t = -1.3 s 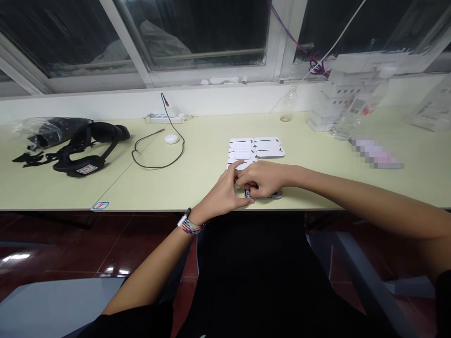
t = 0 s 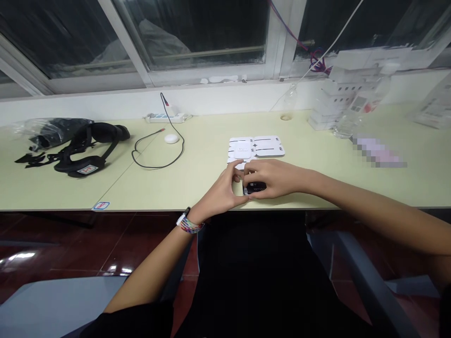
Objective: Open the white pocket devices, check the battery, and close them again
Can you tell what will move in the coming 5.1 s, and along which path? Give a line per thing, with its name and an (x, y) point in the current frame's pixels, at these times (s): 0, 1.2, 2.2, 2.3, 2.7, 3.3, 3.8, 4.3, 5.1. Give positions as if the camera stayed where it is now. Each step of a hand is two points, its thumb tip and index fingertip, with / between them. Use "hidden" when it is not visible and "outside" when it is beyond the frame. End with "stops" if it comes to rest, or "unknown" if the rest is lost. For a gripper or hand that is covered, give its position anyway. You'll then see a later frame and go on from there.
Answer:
black battery: (257, 187) (289, 182) (289, 182) (289, 182) (289, 182) (290, 182) (280, 179) (262, 179) (259, 184)
right hand: (250, 195)/(249, 189) (303, 188)/(298, 163) (303, 188)/(299, 162) (303, 188)/(298, 162) (303, 188)/(298, 163) (303, 189)/(298, 163) (291, 181)/(282, 150) (256, 186)/(252, 183) (258, 205)/(245, 190)

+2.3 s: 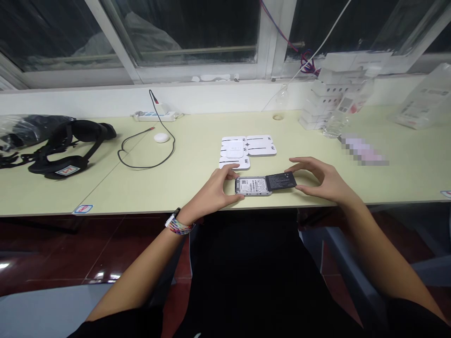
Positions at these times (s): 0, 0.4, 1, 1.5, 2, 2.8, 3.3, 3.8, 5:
white back cover with labels: (235, 150) (235, 150) (235, 150) (235, 150) (235, 150) (235, 150) (235, 150) (246, 146) (253, 184)
black battery: (280, 181) (281, 181) (281, 181) (272, 178) (254, 178) (251, 184) (253, 184) (253, 184) hidden
left hand: (242, 196)/(240, 167) (242, 196)/(241, 167) (242, 196)/(241, 167) (243, 197)/(242, 169) (243, 196)/(242, 167) (243, 196)/(241, 167) (244, 196)/(241, 169) (245, 196)/(236, 174) (244, 196)/(243, 179)
right hand: (294, 187)/(289, 161) (294, 187)/(289, 162) (294, 187)/(289, 162) (282, 180)/(273, 150) (248, 185)/(244, 182) (250, 205)/(237, 190) (232, 156)/(234, 156) (259, 143)/(254, 140) (272, 190)/(264, 186)

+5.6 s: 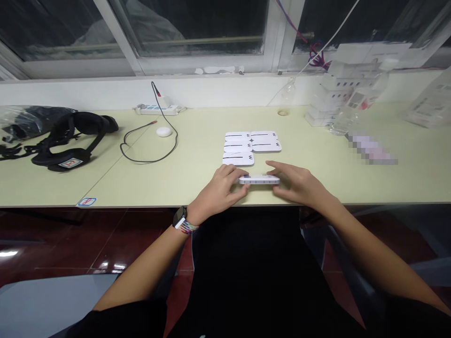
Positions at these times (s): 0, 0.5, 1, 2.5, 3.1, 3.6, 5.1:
white pocket device: (259, 180) (257, 177) (259, 179) (261, 136) (261, 128) (262, 132) (264, 136)
white pocket device: (267, 146) (267, 146) (267, 146) (267, 146) (267, 146) (267, 146) (270, 178)
left hand: (247, 185)/(249, 178) (247, 182)/(253, 178) (246, 185)/(254, 180) (242, 182)/(246, 159) (240, 183)/(249, 171) (240, 183)/(249, 171) (248, 189)/(253, 175)
right hand: (275, 184)/(264, 165) (270, 184)/(262, 169) (271, 184)/(262, 176) (265, 144)/(256, 134) (265, 130)/(258, 126) (262, 132)/(253, 130) (281, 187)/(270, 173)

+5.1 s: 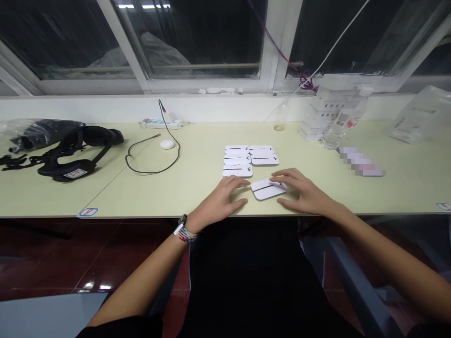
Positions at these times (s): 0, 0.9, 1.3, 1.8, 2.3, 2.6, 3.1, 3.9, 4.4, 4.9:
white pocket device: (268, 189) (252, 190) (250, 192) (249, 194) stops
white back cover with labels: hidden (252, 191) (250, 192) (249, 193) (247, 194) (247, 194) (251, 192) (265, 141) (263, 152) (263, 152)
left hand: (248, 199)/(253, 186) (243, 187)/(249, 179) (249, 202)/(256, 174) (250, 203)/(255, 182) (250, 203)/(256, 177) (247, 202)/(254, 178) (252, 204)/(256, 177) (253, 207)/(244, 163) (237, 206)/(237, 168) (237, 206)/(233, 163)
right hand: (280, 198)/(269, 184) (265, 194)/(259, 187) (263, 188)/(256, 183) (267, 199)/(259, 199) (263, 196)/(259, 201) (261, 195)/(258, 201) (260, 200)/(246, 186) (277, 143)/(273, 144) (270, 155)/(266, 151) (252, 191)/(246, 194)

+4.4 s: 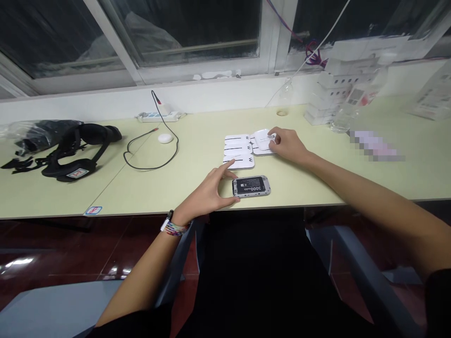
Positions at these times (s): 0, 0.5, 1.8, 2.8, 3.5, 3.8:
black battery: (250, 185) (250, 186) (250, 187) (251, 187) (248, 186) (261, 180)
left hand: (238, 198)/(236, 159) (239, 198)/(231, 154) (238, 197)/(227, 151) (239, 198)/(230, 153) (239, 198)/(235, 157) (239, 199)/(237, 160)
right hand: (271, 143)/(267, 138) (253, 182)/(247, 186) (246, 184)/(244, 187) (243, 185)/(244, 183) (241, 194)/(230, 182) (258, 184)/(259, 175)

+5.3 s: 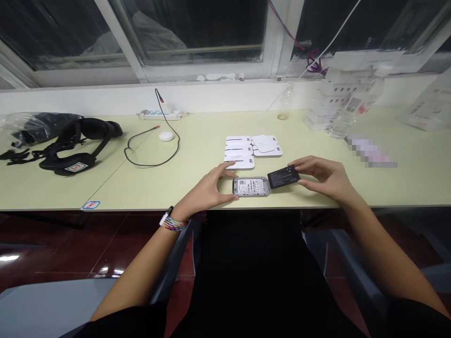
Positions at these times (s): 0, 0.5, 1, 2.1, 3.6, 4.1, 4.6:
black battery: (283, 177) (282, 180) (282, 180) (282, 180) (255, 175) (251, 183) (248, 186)
right hand: (296, 184)/(295, 173) (294, 187)/(293, 175) (294, 186)/(291, 164) (294, 186)/(291, 162) (255, 183)/(253, 174) (249, 186)/(249, 187) (247, 209)/(235, 191)

